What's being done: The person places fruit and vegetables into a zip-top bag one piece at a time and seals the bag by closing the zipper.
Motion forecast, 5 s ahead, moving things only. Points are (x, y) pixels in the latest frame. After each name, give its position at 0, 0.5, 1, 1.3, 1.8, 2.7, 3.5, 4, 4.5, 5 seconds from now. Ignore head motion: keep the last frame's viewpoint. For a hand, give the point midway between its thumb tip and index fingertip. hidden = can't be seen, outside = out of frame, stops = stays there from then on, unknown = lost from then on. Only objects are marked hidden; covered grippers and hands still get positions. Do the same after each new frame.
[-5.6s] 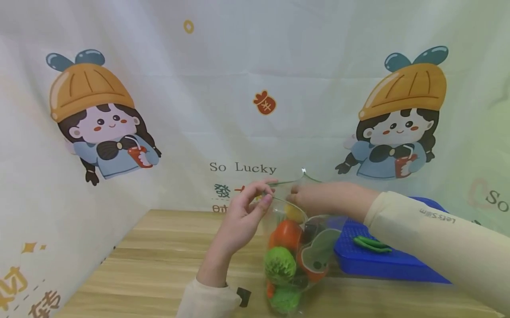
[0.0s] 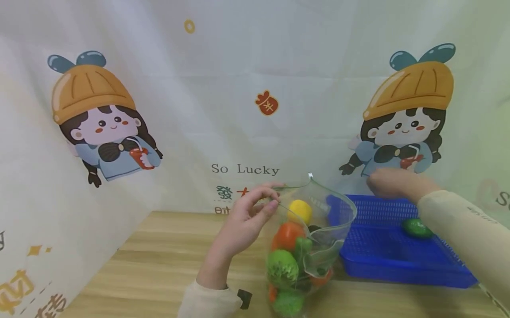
clear zip-top bag of produce: (305, 247) (305, 245) (306, 247) (306, 247) (306, 246) (302, 249) (292, 246) (285, 257) (278, 259) (289, 244)
yellow lemon: (300, 212) (300, 212) (300, 212) (300, 212) (300, 212) (300, 212) (295, 210) (283, 225) (263, 239) (259, 234)
dark green avocado: (417, 228) (405, 229) (399, 230) (361, 188) (346, 184) (290, 224) (287, 228) (277, 262) (285, 276) (320, 239)
left hand: (271, 200) (270, 201) (272, 201) (271, 200) (270, 200) (272, 200) (271, 201) (270, 203) (247, 197) (230, 183)

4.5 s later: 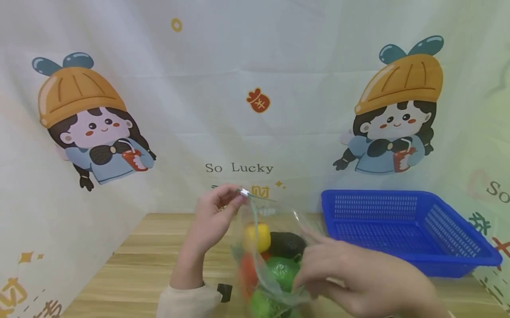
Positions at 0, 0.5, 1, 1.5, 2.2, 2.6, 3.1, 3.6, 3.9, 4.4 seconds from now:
clear zip-top bag of produce: (273, 256) (283, 242) (289, 241) (286, 252) (279, 245) (274, 255) (280, 259) (285, 271) (285, 269) hidden
yellow lemon: (257, 237) (253, 232) (264, 241) (267, 245) (247, 242) (239, 253) (251, 249) (257, 237) (259, 234) hidden
dark green avocado: (280, 273) (314, 236) (308, 227) (308, 231) (307, 237) (309, 251) (310, 244) (305, 239) (305, 236) hidden
left hand: (241, 196) (223, 182) (253, 199) (271, 221) (216, 195) (201, 197) (226, 188) (278, 252) (283, 254) unknown
right hand: (292, 282) (329, 185) (294, 209) (266, 217) (331, 190) (336, 190) (317, 189) (280, 259) (282, 259) unknown

